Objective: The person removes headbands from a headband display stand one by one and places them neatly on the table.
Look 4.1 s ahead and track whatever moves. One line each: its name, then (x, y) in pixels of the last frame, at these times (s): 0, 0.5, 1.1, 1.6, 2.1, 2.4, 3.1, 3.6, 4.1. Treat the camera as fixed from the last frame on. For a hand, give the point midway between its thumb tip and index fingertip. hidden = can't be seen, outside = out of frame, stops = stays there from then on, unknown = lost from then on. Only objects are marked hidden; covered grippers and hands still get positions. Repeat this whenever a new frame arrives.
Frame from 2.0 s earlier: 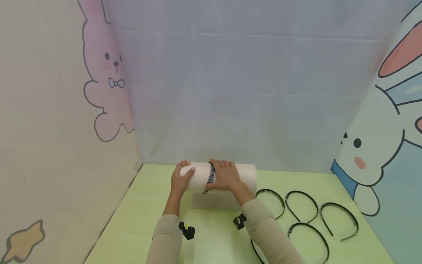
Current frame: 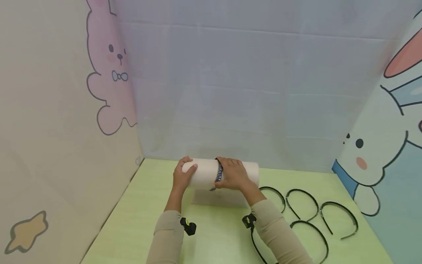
black toothed headband with blue decoration: (222, 173) (226, 173) (231, 173) (236, 174) (240, 174) (239, 175) (243, 175) (246, 175) (249, 175)

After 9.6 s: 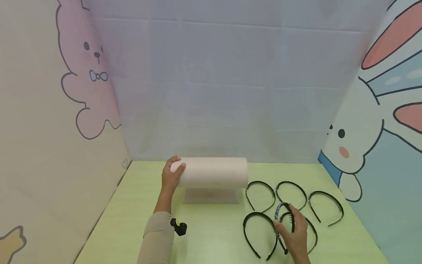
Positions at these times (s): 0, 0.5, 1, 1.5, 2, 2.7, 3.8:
black toothed headband with blue decoration: (282, 223) (296, 226) (309, 230) (319, 236) (328, 242) (330, 242) (330, 238)
right hand: (282, 212) (297, 215) (310, 218) (320, 226) (331, 234) (329, 234) (328, 227)

